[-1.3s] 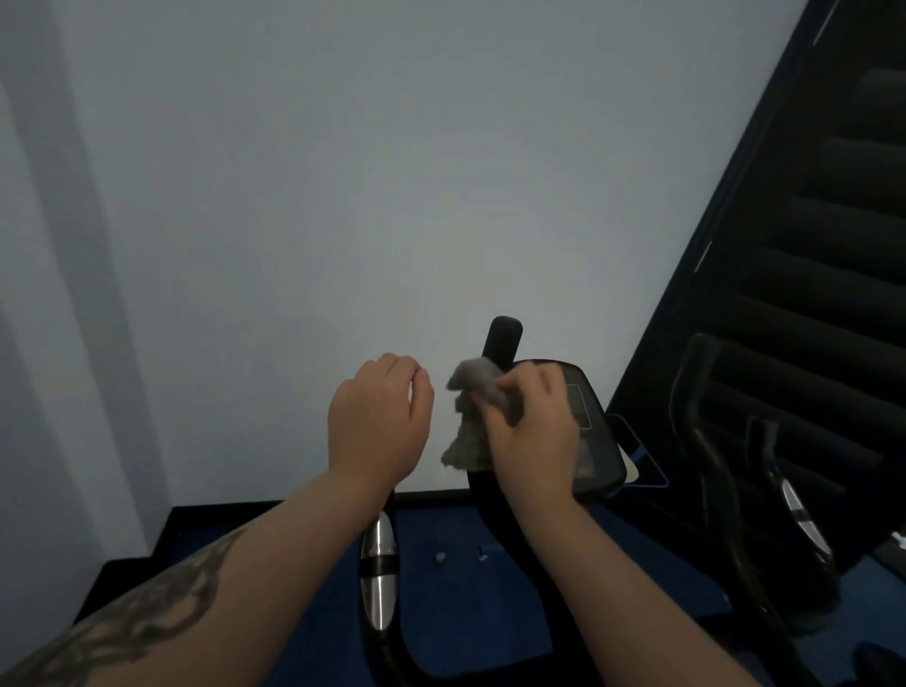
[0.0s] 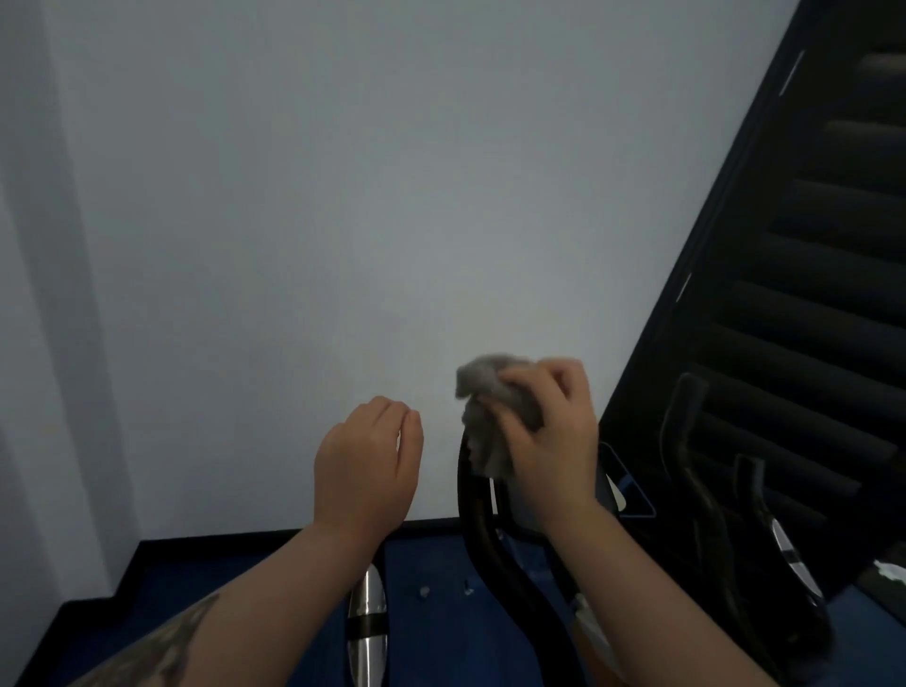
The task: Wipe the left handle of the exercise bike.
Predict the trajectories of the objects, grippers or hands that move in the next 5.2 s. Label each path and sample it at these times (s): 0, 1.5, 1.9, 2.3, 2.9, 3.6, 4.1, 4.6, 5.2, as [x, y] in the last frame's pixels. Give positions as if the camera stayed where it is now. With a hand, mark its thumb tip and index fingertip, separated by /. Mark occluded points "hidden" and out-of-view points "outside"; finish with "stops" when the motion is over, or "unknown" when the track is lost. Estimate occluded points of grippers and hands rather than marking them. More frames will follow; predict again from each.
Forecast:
gray cleaning cloth: [493, 407] [475, 419] [500, 391] [506, 387] [476, 455] [488, 564] [501, 559] [469, 539] [548, 674]
left hand: [402, 412]/[410, 440] [407, 420]/[406, 447] [406, 420]/[407, 445] [406, 420]/[408, 444] [405, 420]/[406, 443] [401, 417]/[405, 440] [443, 556]/[458, 535] outside outside
right hand: [495, 403]/[497, 383] [478, 393]/[481, 370] [519, 372]/[519, 344] [522, 375]/[524, 354] [489, 439]/[472, 411] [494, 536]/[468, 517] [503, 523]/[481, 493] [467, 522]/[448, 498] [548, 679]/[534, 650]

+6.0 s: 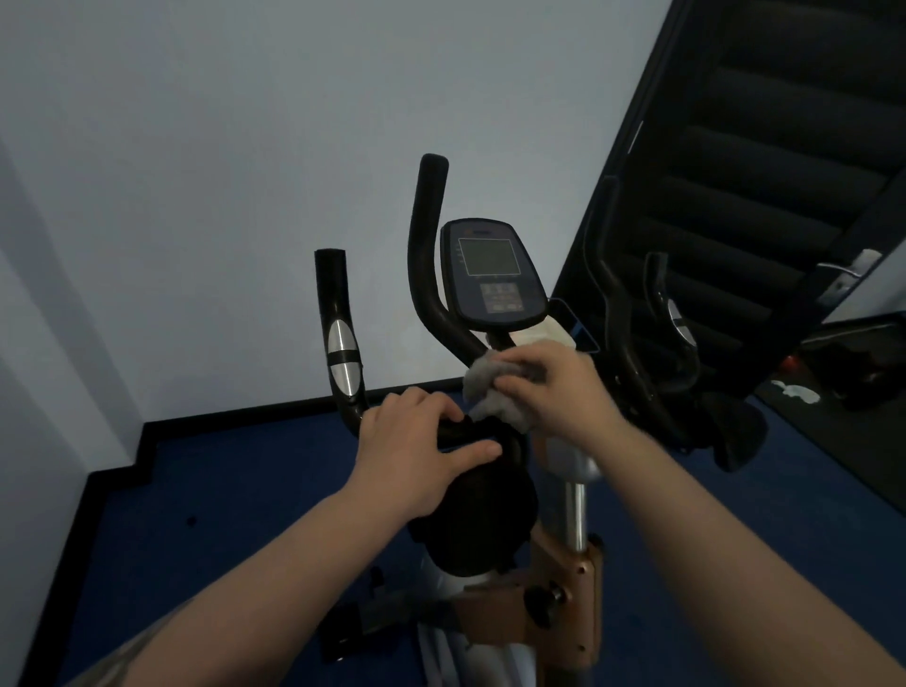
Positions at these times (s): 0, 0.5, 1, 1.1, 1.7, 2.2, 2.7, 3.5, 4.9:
gray cleaning cloth: [494, 388] [512, 413] [491, 410] [504, 427] [476, 374] [449, 334] [457, 351] [436, 229] [450, 329]
left hand: [500, 441]/[467, 411] [485, 416]/[469, 410] [459, 406]/[460, 414] [457, 409]/[460, 417] [464, 393]/[453, 409] [440, 393]/[438, 400] [439, 398]/[430, 401] [436, 412]/[407, 393] [448, 410]/[444, 411]
right hand: [497, 377]/[488, 355] [513, 405]/[498, 381] [501, 405]/[495, 380] [512, 434]/[504, 407] [480, 355]/[475, 336] [456, 315]/[446, 302] [457, 331]/[447, 316] [442, 225]/[441, 203] [461, 322]/[444, 310]

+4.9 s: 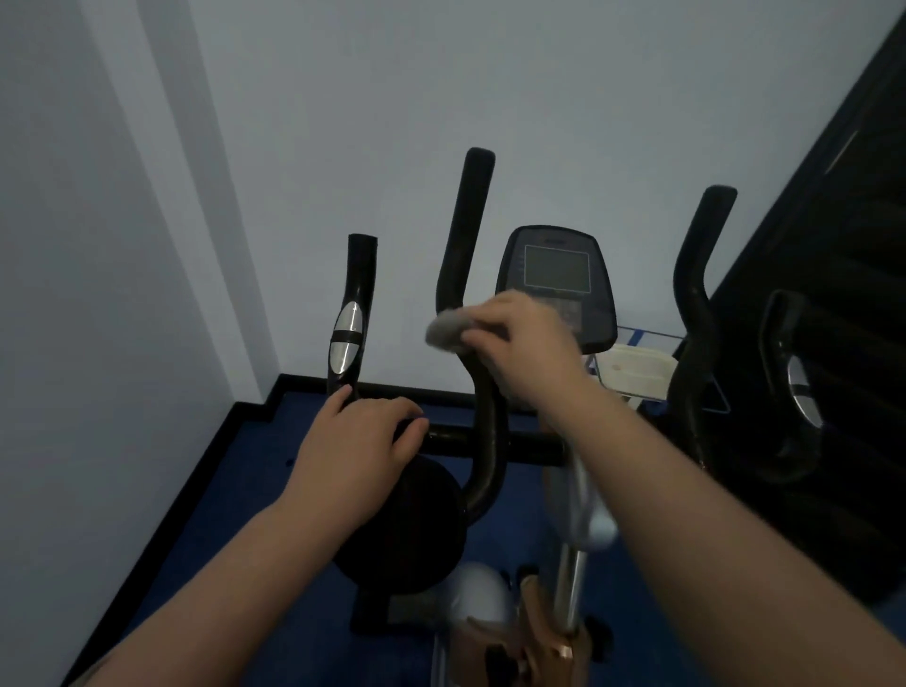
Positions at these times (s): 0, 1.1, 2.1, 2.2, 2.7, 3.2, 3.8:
gray cleaning cloth: [453, 331] [535, 450] [533, 449] [533, 454] [530, 446] [518, 442] [523, 419]
left hand: [423, 413]/[428, 415] [438, 425]/[437, 421] [447, 417]/[440, 420] [449, 419]/[443, 419] [442, 436]/[453, 405] [428, 457]/[436, 437] [432, 453]/[438, 439]
right hand: [464, 325]/[452, 310] [545, 454]/[528, 434] [520, 442]/[517, 419] [522, 453]/[520, 435] [533, 429]/[533, 426] [529, 438]/[526, 438] [528, 400]/[529, 407]

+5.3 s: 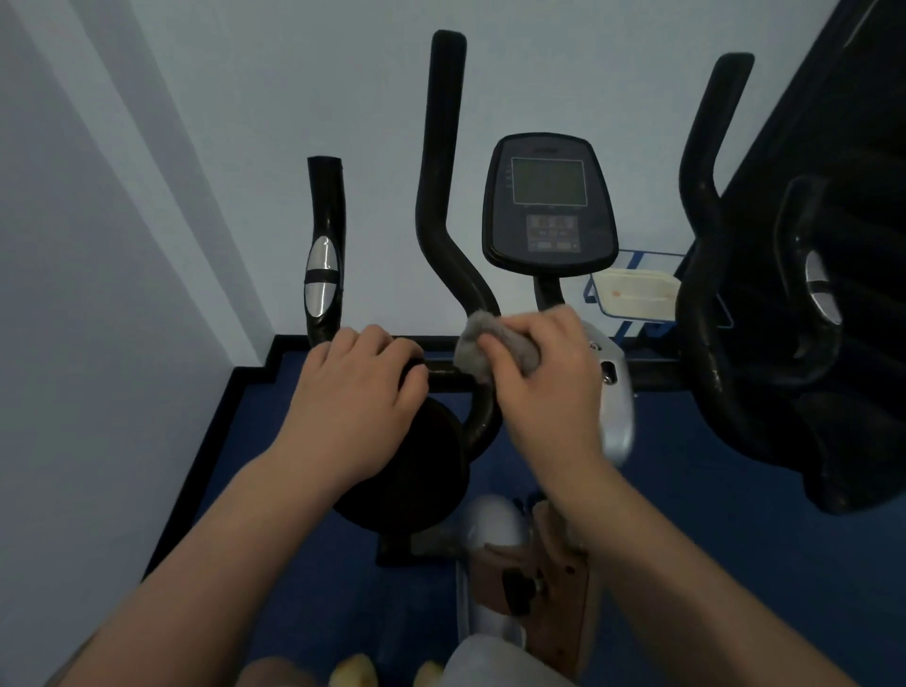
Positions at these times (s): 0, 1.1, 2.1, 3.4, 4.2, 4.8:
gray cleaning cloth: [490, 347] [484, 409] [481, 359] [481, 352] [435, 276] [428, 252]
left hand: [420, 365]/[419, 349] [423, 363]/[421, 342] [423, 366]/[419, 346] [422, 362]/[427, 348] [414, 347]/[420, 341] [415, 351]/[421, 343]
right hand: [489, 338]/[495, 334] [472, 403]/[483, 409] [474, 351]/[486, 351] [474, 349]/[484, 347] [431, 276]/[436, 260] [412, 215]/[425, 209]

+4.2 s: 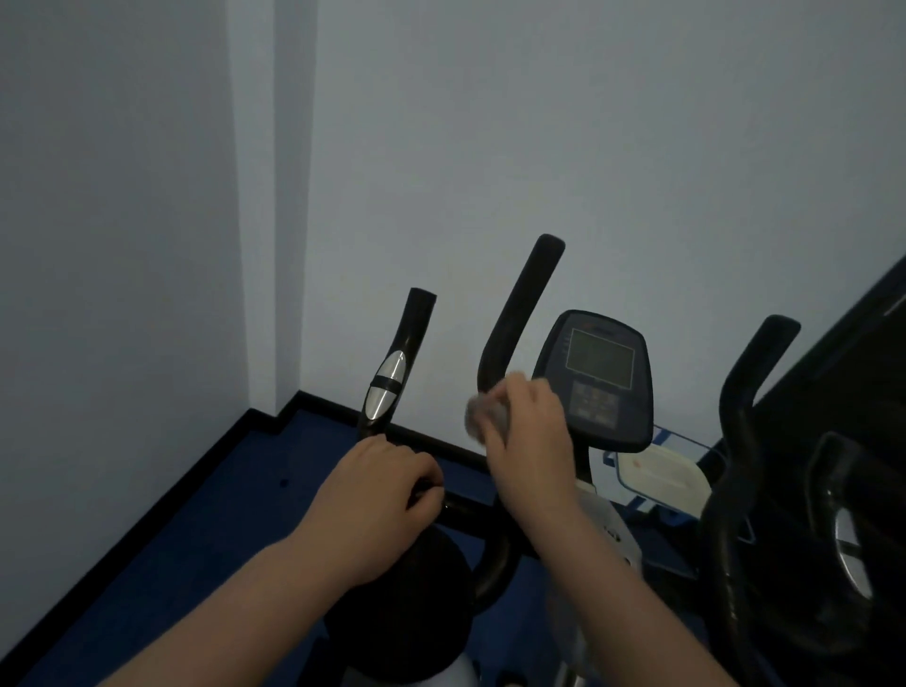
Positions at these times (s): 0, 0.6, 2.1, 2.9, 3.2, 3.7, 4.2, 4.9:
gray cleaning cloth: [484, 418] [484, 394] [484, 377] [498, 493] [497, 488] [488, 519] [492, 492] [472, 387]
right hand: [480, 415]/[490, 405] [481, 359]/[493, 358] [476, 360]/[487, 363] [502, 479]/[515, 489] [511, 450]/[522, 462] [502, 485]/[514, 495] [503, 467]/[516, 475] [476, 345]/[488, 348]

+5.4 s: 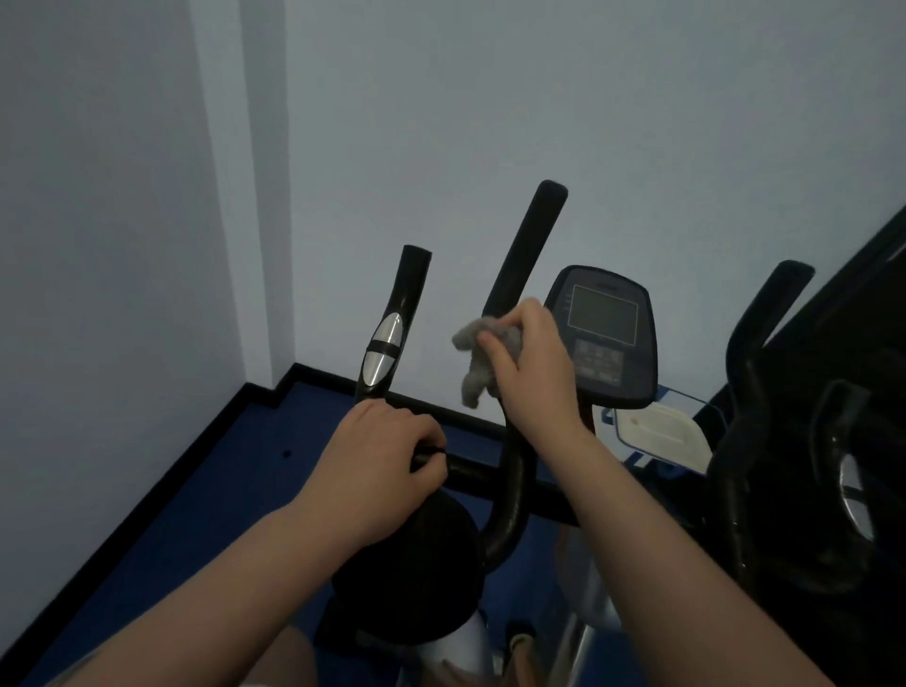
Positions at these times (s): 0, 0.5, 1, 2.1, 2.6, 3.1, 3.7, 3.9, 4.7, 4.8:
gray cleaning cloth: [483, 353] [483, 338] [525, 249] [503, 388] [503, 474] [500, 526] [494, 440] [502, 503] [500, 485] [498, 523]
right hand: [483, 330]/[499, 332] [485, 312]/[499, 315] [536, 219]/[548, 223] [500, 376]/[519, 381] [499, 457]/[519, 467] [492, 507]/[510, 524] [515, 396]/[529, 396] [507, 495]/[519, 509] [507, 470]/[520, 480] [494, 523]/[506, 531]

